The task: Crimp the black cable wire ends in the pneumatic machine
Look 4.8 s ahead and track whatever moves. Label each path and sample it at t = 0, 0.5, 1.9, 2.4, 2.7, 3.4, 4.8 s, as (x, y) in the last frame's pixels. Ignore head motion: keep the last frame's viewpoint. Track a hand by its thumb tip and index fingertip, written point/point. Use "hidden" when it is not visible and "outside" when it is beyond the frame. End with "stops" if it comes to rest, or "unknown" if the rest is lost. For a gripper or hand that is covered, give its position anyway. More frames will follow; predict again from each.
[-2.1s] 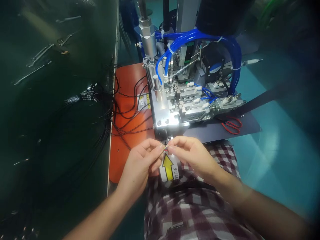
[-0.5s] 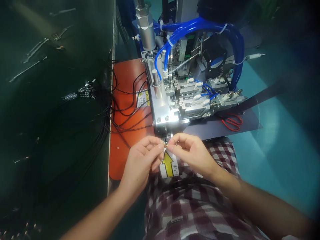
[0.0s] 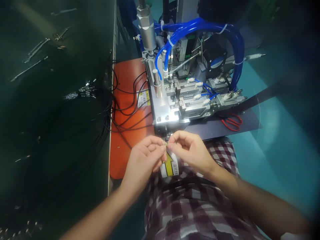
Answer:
left hand: (167, 146)/(165, 147) (166, 146)/(164, 147) (170, 145)/(167, 150) (171, 145)/(167, 150) (168, 144)/(166, 150) (166, 146)/(173, 145) (163, 140)/(172, 135)
right hand: (167, 146)/(170, 147) (166, 146)/(170, 146) (172, 142)/(174, 148) (172, 142)/(173, 146) (173, 139)/(173, 144) (176, 139)/(180, 144) (176, 133)/(177, 138)

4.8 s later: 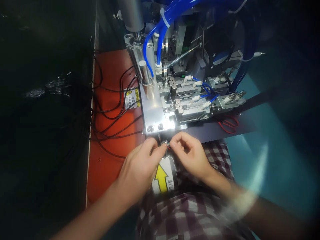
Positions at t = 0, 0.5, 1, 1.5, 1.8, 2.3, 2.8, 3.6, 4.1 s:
black cable: (106, 150) (106, 150) (106, 152) (110, 154) (112, 155) (108, 159) (106, 160) (94, 170) hidden

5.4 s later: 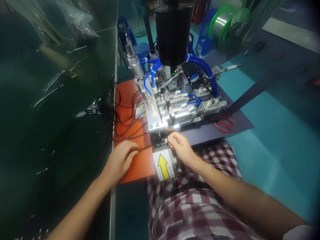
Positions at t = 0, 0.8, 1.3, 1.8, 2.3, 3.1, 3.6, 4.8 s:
black cable: (122, 142) (125, 127) (126, 137) stops
black cable: hidden hidden hidden (113, 156) (125, 157) (118, 158) (119, 156) (120, 153)
left hand: (137, 152)/(141, 148) (133, 131)/(138, 131) (109, 162)/(113, 160) (121, 173)/(130, 169) (153, 180)/(157, 179) (162, 150)/(167, 148) (167, 148)/(169, 145) (163, 148)/(164, 149)
right hand: (168, 136)/(173, 144) (192, 153)/(191, 161) unknown

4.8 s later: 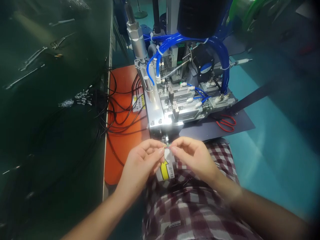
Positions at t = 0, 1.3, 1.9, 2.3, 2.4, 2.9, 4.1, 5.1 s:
left hand: (166, 149)/(166, 149) (171, 155)/(168, 155) (165, 150)/(164, 152) (165, 149)/(164, 152) (166, 150)/(164, 153) (167, 153)/(165, 157) (168, 151)/(168, 153) (167, 150)/(164, 158)

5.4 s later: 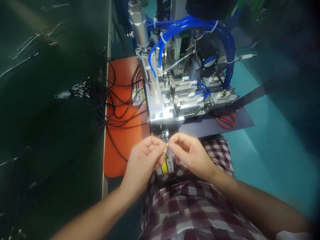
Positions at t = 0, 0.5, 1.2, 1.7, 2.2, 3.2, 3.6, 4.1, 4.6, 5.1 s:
left hand: (167, 145)/(164, 153) (164, 146)/(163, 151) (165, 146)/(163, 154) (167, 144)/(166, 151) (169, 144)/(167, 151) (158, 138)/(166, 133) (157, 139)/(166, 134) stops
right hand: (168, 145)/(170, 149) (169, 144)/(171, 150) (168, 143)/(169, 147) (173, 139)/(174, 148) (172, 142)/(175, 149) (171, 131)/(172, 137) stops

